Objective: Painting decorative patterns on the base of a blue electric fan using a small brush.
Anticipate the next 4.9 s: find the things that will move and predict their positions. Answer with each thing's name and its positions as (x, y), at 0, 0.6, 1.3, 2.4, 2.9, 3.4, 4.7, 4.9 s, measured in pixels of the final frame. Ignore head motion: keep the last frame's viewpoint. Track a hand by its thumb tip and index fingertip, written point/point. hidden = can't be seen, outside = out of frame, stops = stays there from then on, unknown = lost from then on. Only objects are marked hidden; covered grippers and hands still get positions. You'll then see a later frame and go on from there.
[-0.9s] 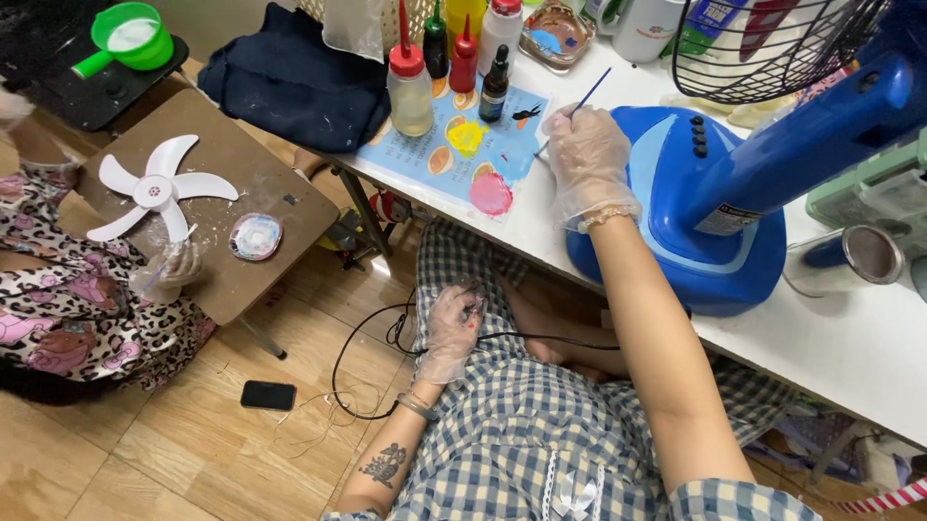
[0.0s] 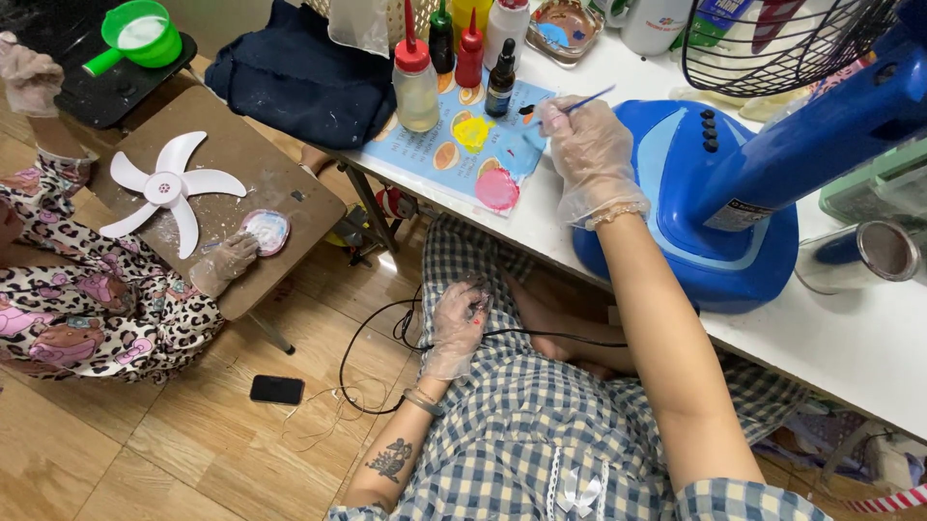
small blue paintbrush: (571, 107) (561, 116) (809, 281) (734, 272) (737, 279) (763, 285) (808, 288) (789, 275)
left hand: (482, 304)/(480, 298) (482, 303)/(480, 298) (475, 309)/(475, 303) (474, 309)/(474, 304) (473, 308)/(474, 304) (474, 309)/(473, 303) (496, 306)/(495, 302) (576, 312)/(560, 269)
right hand: (550, 108)/(540, 111) (544, 116)/(544, 120) (759, 263)/(748, 252) (695, 246)/(695, 238) (700, 255)/(698, 252) (715, 263)/(712, 255) (750, 267)/(744, 265) (741, 257)/(738, 258)

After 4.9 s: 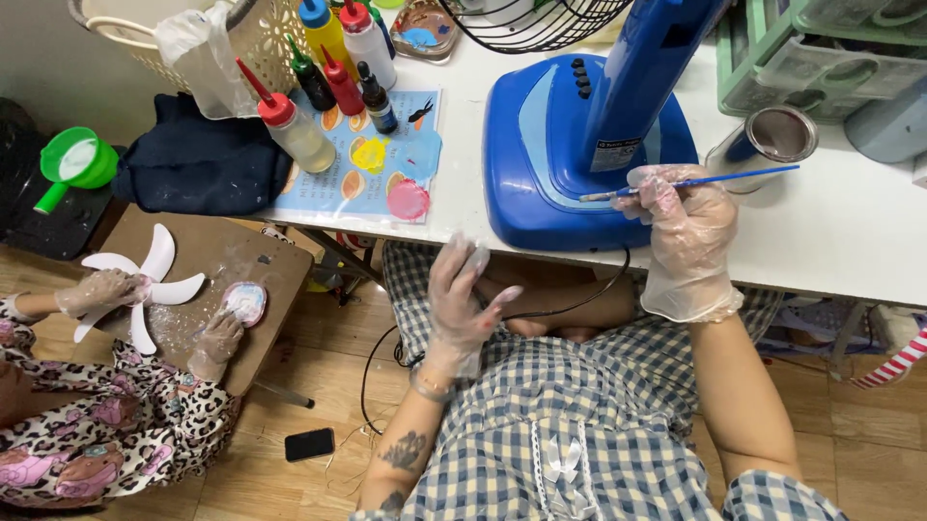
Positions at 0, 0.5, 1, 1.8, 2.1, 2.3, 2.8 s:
small blue paintbrush: (688, 182) (699, 183) (736, 181) (742, 176) (740, 206) (748, 207) (825, 155)
left hand: (517, 283)/(486, 248) (575, 231)/(500, 150) (573, 232)/(493, 160) (571, 232)/(491, 154) (570, 235)/(491, 157) (564, 235)/(488, 167) (507, 304)/(489, 273)
right hand: (641, 181)/(639, 182) (657, 172)/(653, 183) (704, 169)/(692, 183) (714, 163)/(695, 180) (735, 188)/(716, 193) (748, 199)/(748, 187) (814, 133)/(844, 119)

